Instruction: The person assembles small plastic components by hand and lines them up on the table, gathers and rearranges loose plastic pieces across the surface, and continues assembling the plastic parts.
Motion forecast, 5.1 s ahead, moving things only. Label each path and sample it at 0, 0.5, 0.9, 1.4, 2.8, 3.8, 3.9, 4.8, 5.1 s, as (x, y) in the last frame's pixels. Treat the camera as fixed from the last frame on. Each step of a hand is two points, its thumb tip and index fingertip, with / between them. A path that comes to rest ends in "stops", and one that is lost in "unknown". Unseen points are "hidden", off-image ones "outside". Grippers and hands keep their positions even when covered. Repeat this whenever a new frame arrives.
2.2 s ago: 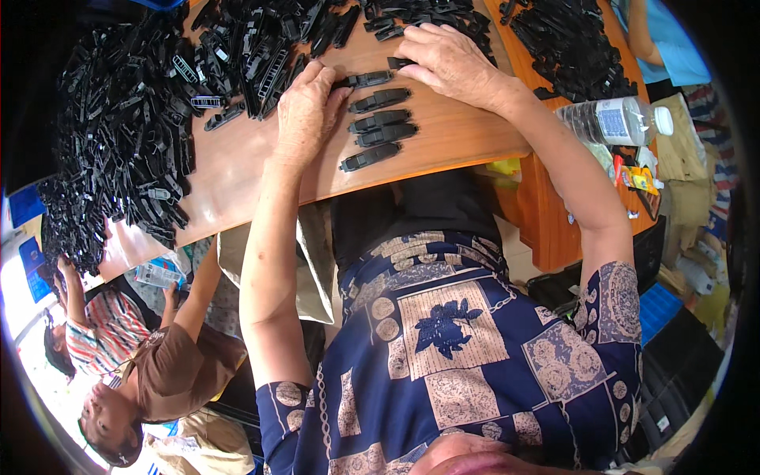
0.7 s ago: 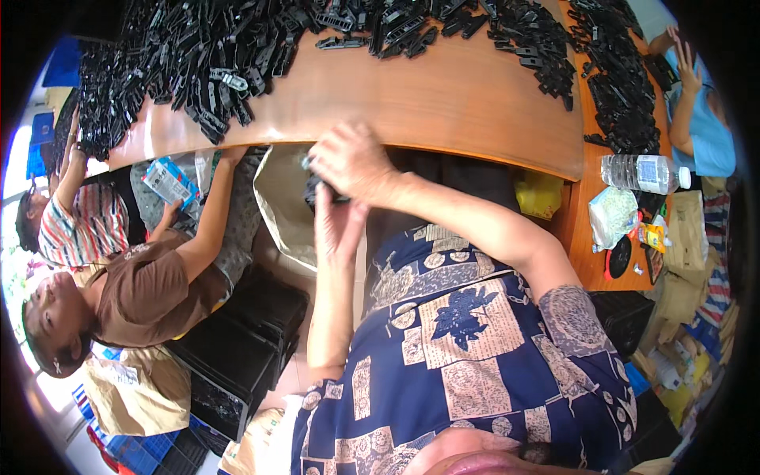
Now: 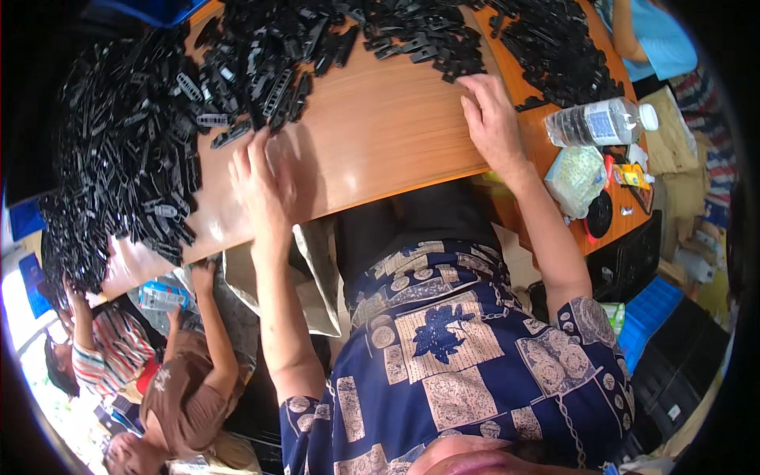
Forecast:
long black plastic clip: hidden (284, 144) (316, 167) (340, 168) (353, 161) stops
long black plastic clip: hidden (301, 95) (301, 95) (301, 95) (305, 104) (363, 122) (362, 121) (366, 126) (361, 129)
small black plastic cap: hidden (436, 74) (407, 108) (407, 98) hidden hidden hidden hidden hidden
small black plastic cap: hidden hidden hidden hidden (431, 104) (424, 98) (416, 95) hidden hidden
left hand: (276, 157)/(266, 129) (281, 171)/(274, 153) (310, 178)/(307, 163) (335, 168)/(329, 153) (302, 117)/(299, 100) (340, 139)/(335, 122) (341, 135)/(336, 120) (346, 125)/(335, 112) (346, 61)/(330, 46)
right hand: (466, 98)/(463, 82) (444, 76)/(440, 66) (415, 108)/(425, 98) (417, 102)/(412, 77) (438, 107)/(433, 102) (426, 114)/(428, 102) (418, 109)/(420, 96) (410, 80)/(412, 64) (412, 71)/(407, 56)

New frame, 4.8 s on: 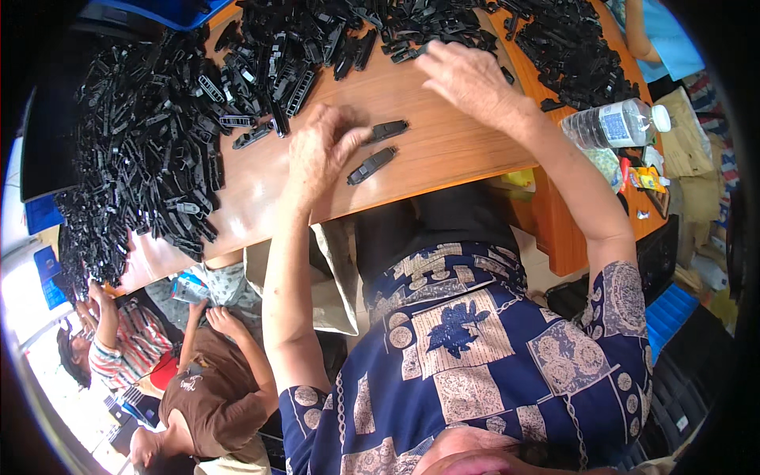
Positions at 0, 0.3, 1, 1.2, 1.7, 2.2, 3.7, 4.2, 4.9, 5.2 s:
long black plastic clip: (365, 50) (359, 50) (345, 105) (346, 98) (366, 100) (377, 111) hidden hidden hidden hidden
small bunch of assembled black plastic clips: hidden hidden hidden hidden hidden hidden (347, 177) (287, 279) hidden hidden
left hand: (364, 130)/(353, 118) (362, 67)/(346, 52) (336, 122)/(334, 106) (343, 119)/(345, 109) (352, 103)/(361, 83) (364, 122)/(356, 108) (350, 192)/(337, 166) (294, 272)/(275, 267) (316, 265)/(301, 260) (322, 271)/(312, 263)
right hand: (424, 86)/(425, 69) (426, 76)/(421, 62) (454, 101)/(444, 87) (444, 109)/(439, 91) (439, 103)/(437, 93) (448, 104)/(448, 91) (439, 67)/(440, 60) (431, 10)/outside (425, 15)/outside (435, 18)/(444, 9)

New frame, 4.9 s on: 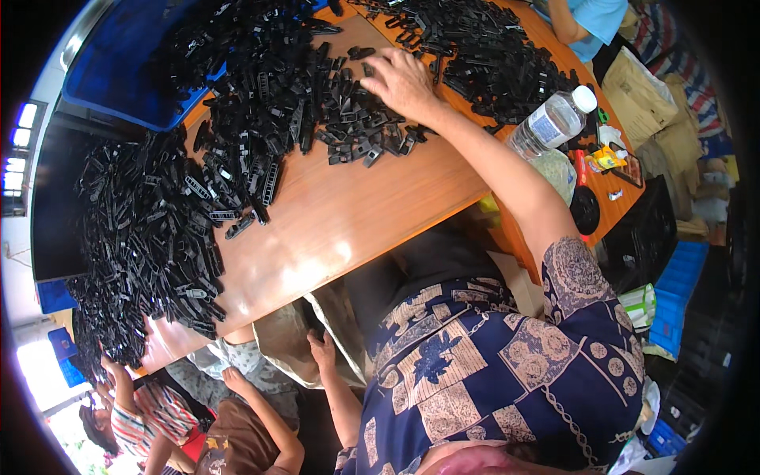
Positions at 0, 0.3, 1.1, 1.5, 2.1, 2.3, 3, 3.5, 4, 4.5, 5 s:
long black plastic clip: hidden hidden hidden hidden hidden (243, 224) (307, 231) (350, 232) stops
long black plastic clip: hidden hidden hidden hidden hidden hidden hidden (290, 238) (290, 238) (290, 238) (308, 221)
small black plastic cap: hidden hidden hidden hidden (408, 108) (408, 114) (384, 190) (381, 191) (376, 215) hidden hidden
left hand: (325, 330)/(310, 327) (331, 335)/(321, 329) (341, 332)/(335, 327) (348, 336)/(345, 334) (236, 228)/(223, 206) (253, 231)/(242, 215) (316, 238)/(307, 242) (351, 236)/(338, 223) (353, 237)/(342, 230) (353, 238)/(342, 228) (305, 229)/(299, 224)
right hand: (365, 84)/(370, 61) (374, 83)/(382, 71) (416, 67)/(409, 54) (415, 59)/(405, 49) (400, 109)/(403, 99) (402, 121)/(405, 108) (388, 194)/(385, 181) (387, 196)/(381, 183) (380, 222)/(384, 207) (366, 209)/(366, 195) (374, 158)/(364, 153)

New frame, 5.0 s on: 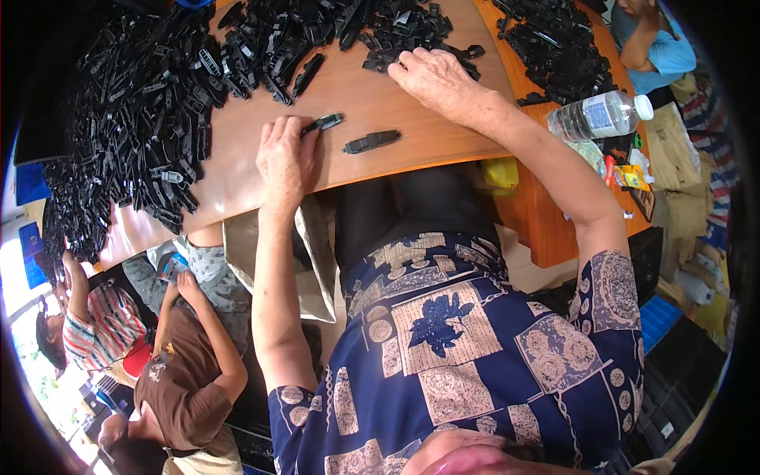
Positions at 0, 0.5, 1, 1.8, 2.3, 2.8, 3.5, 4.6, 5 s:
long black plastic clip: (321, 123) (353, 118) (352, 118) (370, 120) stops
long black plastic clip: (309, 74) (309, 74) (309, 74) (309, 74) (309, 74) (309, 74) (332, 82) (350, 101) (349, 103)
small black plastic cap: hidden (415, 105) (420, 108) (411, 105) (400, 118) hidden hidden hidden hidden
small black plastic cap: hidden hidden hidden hidden hidden hidden (403, 90) (372, 96) (361, 98)
left hand: (313, 133)/(309, 125) (340, 131)/(334, 117) (342, 130)/(337, 119) (360, 129)/(357, 114) (363, 131)/(360, 119) (357, 126)/(351, 115) (336, 107)/(328, 98) (349, 114)/(341, 103) (344, 111)/(335, 103)
right hand: (414, 82)/(405, 74) (418, 93)/(395, 92) (406, 105)/(408, 87) (409, 103)/(407, 92) (405, 124)/(411, 111) (379, 117)/(389, 104) (423, 79)/(413, 70) (377, 102)/(384, 90) (366, 103)/(367, 92)

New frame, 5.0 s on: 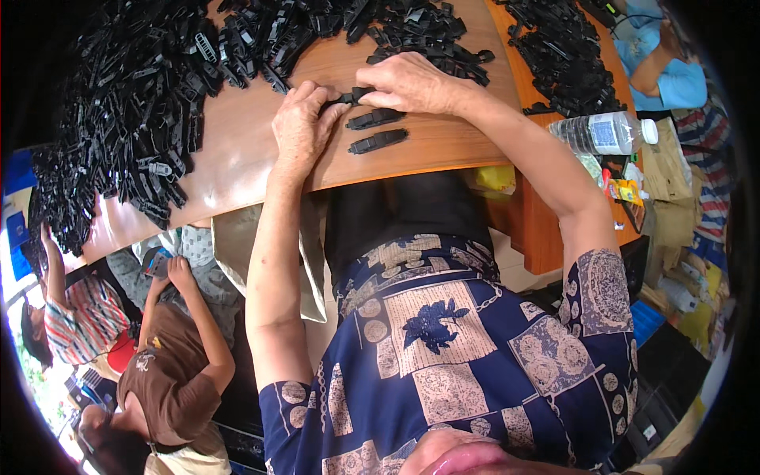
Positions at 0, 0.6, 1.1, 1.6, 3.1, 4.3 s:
small black plastic cap: (362, 93) (382, 88) (364, 94) hidden hidden hidden
small black plastic cap: hidden hidden hidden hidden (457, 83) (387, 133)
left hand: (343, 105)/(333, 96) (346, 112)/(334, 103) (348, 108)/(335, 97) (382, 144)/(376, 114) (354, 144)/(351, 131) (350, 151)/(341, 138)
right hand: (367, 99)/(368, 87) (385, 92)/(388, 80) (361, 101)/(373, 85) (436, 97)/(433, 96) (473, 85)/(457, 71) (395, 141)/(395, 128)

